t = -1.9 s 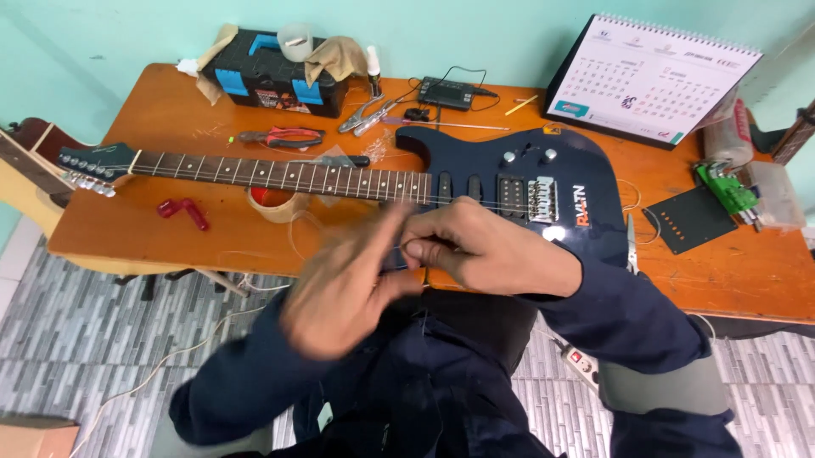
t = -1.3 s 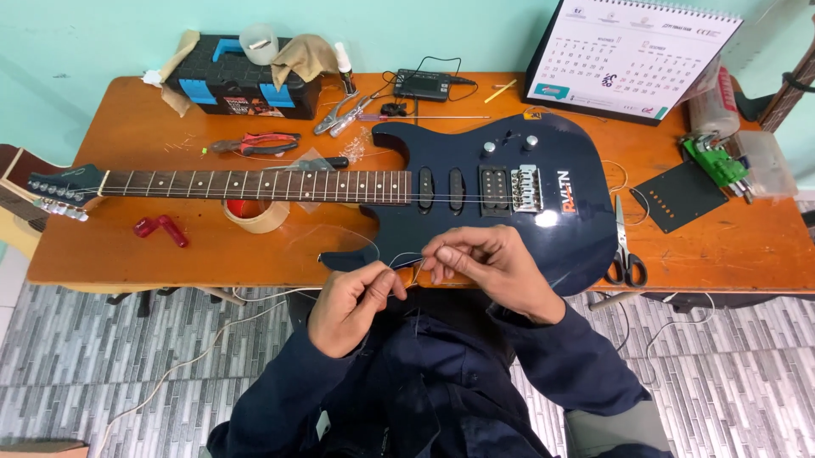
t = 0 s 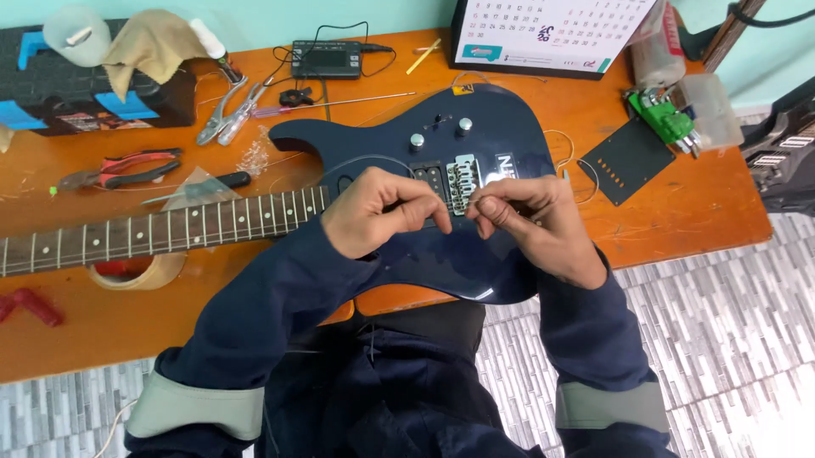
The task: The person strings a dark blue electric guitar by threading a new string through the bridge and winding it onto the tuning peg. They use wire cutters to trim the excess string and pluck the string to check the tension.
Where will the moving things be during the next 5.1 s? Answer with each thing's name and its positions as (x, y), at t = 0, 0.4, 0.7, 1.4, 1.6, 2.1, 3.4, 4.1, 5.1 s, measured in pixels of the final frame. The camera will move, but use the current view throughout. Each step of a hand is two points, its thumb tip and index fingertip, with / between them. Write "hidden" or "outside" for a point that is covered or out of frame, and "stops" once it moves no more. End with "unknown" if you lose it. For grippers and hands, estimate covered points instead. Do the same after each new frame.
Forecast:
thin metal guitar string: (458, 204) (445, 198) (456, 191) (467, 194) (431, 218) (431, 211) (431, 217) (435, 226) (432, 232)
thin metal guitar string: (369, 158) (362, 149) (361, 149) (333, 158) (326, 153) (317, 154) (335, 137) (345, 145) (350, 153)
left hand: (437, 198)/(449, 226) (422, 199)/(445, 211) (408, 209)/(438, 214) (402, 215)/(429, 221) (400, 205)/(424, 220) (405, 205)/(418, 224) (411, 217)/(420, 222) (417, 230)/(423, 233) (425, 229)/(430, 232)
right hand: (472, 201)/(461, 218) (465, 190)/(455, 203) (497, 166)/(487, 179) (522, 168)/(510, 180) (535, 246)/(550, 146) (445, 211)/(452, 217) (449, 224)/(446, 226) (451, 231)/(451, 234) (444, 225)/(435, 237)

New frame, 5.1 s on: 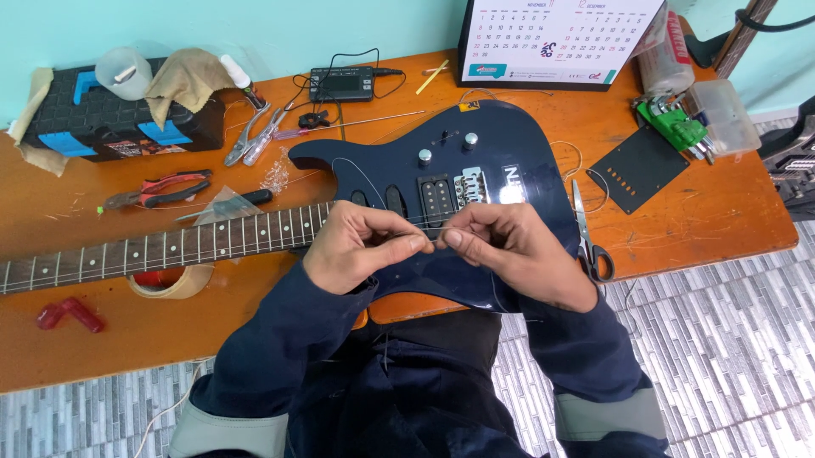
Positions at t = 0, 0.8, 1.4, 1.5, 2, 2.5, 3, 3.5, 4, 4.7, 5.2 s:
thin metal guitar string: (434, 242) (450, 229) (451, 230) (450, 230) (451, 227) (393, 192) (355, 200) (350, 198) hidden hidden hidden
thin metal guitar string: (357, 169) (352, 184) (353, 185) (353, 183) (349, 181) (285, 230) (185, 332) (201, 193) (174, 174) (220, 138) (259, 131)
left hand: (426, 238)/(433, 241) (404, 246)/(424, 257) (398, 255)/(423, 252) (398, 256)/(423, 251) (388, 250)/(414, 249) (264, 217)/(286, 199) (160, 245)/(183, 230) (166, 236)/(189, 229) (105, 87)/(133, 89) (191, 94)/(192, 94) (235, 128)/(238, 124)
right hand: (445, 235)/(437, 246) (505, 202)/(493, 210) (509, 205)/(498, 212) (508, 205)/(499, 211) (501, 208)/(492, 216) (507, 196)/(497, 201) (550, 194)/(544, 194) (482, 183)/(469, 198) (560, 174)/(509, 171) (793, 341)/(765, 320) unknown

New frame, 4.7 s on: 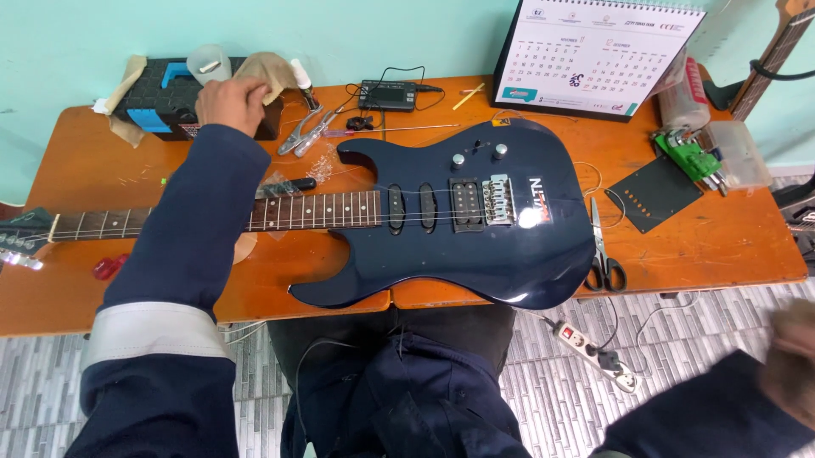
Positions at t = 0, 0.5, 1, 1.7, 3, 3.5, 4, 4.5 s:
thin metal guitar string: hidden hidden hidden (381, 339) (385, 330) (406, 331) (400, 357) (345, 364)
thin metal guitar string: (280, 127) (314, 125) hidden hidden hidden hidden hidden hidden
left hand: (263, 87)/(263, 87) (295, 120)/(297, 117) (271, 117)/(284, 89) (241, 338)/(263, 339) (388, 286)/(410, 283) (392, 269)/(399, 261) (386, 306)/(388, 316) (336, 327)/(337, 326)

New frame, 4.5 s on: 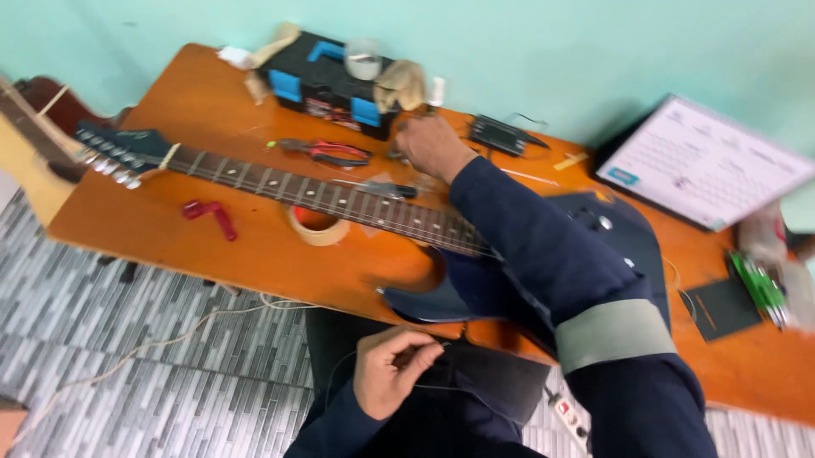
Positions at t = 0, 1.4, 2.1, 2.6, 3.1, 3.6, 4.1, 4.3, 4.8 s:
silver slip-joint pliers: (397, 153) (386, 162) (373, 156) (534, 49) (531, 319) (557, 378) stops
thin metal guitar string: (439, 387) (422, 378) (415, 381) (430, 381) (474, 401) (542, 393) (536, 386) stops
left hand: (440, 347)/(436, 346) (428, 338)/(426, 337) (425, 339)/(425, 337) (434, 337)/(433, 340) (469, 352)/(468, 347) (539, 367)/(531, 376) (547, 369)/(538, 379) stops
right hand: (408, 143)/(411, 149) (416, 121)/(413, 125) (375, 163)/(376, 153) (550, 22)/(540, 38) (557, 328)/(541, 307) (575, 388)/(576, 357) (580, 382)/(577, 357) stops

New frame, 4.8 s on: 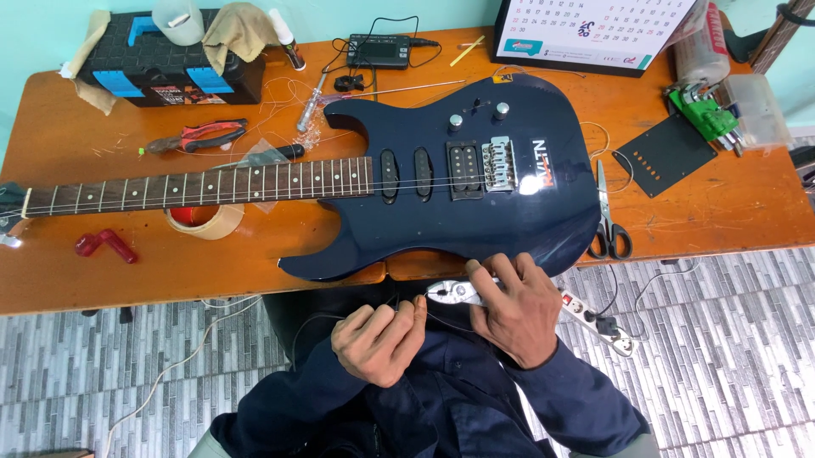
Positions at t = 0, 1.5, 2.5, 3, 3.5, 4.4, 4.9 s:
silver slip-joint pliers: (458, 293) (459, 326) (465, 302) (457, 303) (451, 304) (459, 308) (458, 306)
thin metal guitar string: (428, 316) (428, 373) (437, 336) (430, 329) stops
left hand: (425, 295)/(419, 308) (439, 351)/(450, 364) (426, 326)/(426, 326) (407, 312)/(412, 315) (409, 308)/(410, 316) (416, 317)/(415, 329) (409, 312)/(412, 322)
right hand: (490, 290)/(474, 270) (472, 290)/(468, 284) (482, 278)/(473, 265) (488, 273)/(474, 263) (485, 273)/(472, 267) (491, 284)/(480, 274) (496, 283)/(478, 274)

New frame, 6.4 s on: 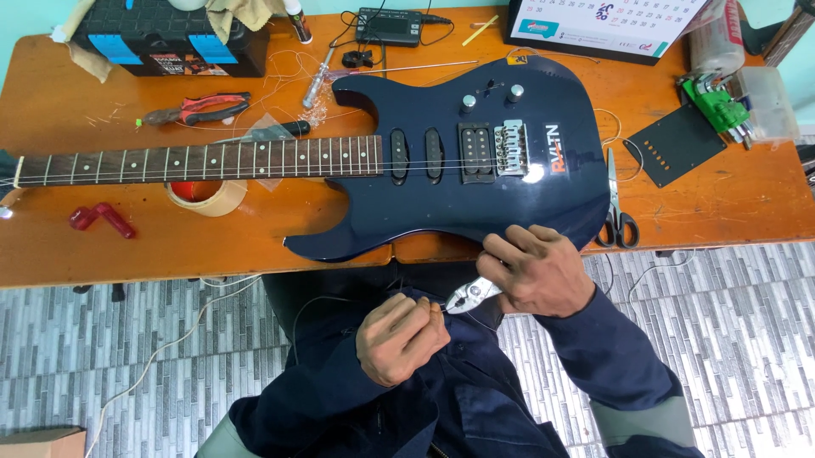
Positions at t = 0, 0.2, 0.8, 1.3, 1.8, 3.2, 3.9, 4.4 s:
silver slip-joint pliers: (475, 294) (476, 294) (471, 292) (481, 301) (479, 294) (491, 292) (490, 301) (489, 301)
left hand: (431, 300)/(430, 316) (434, 302)/(434, 320) (426, 300)/(425, 314) (442, 313)/(437, 329) (436, 301)/(430, 320) (463, 324)/(452, 304) (465, 325)/(452, 322) (470, 344)/(448, 311)
right hand: (510, 269)/(501, 269) (506, 265)/(498, 265) (507, 267)/(489, 258) (508, 269)/(503, 276) (516, 271)/(496, 262) (529, 264)/(517, 263) (529, 264)/(515, 270) (543, 250)/(526, 277)

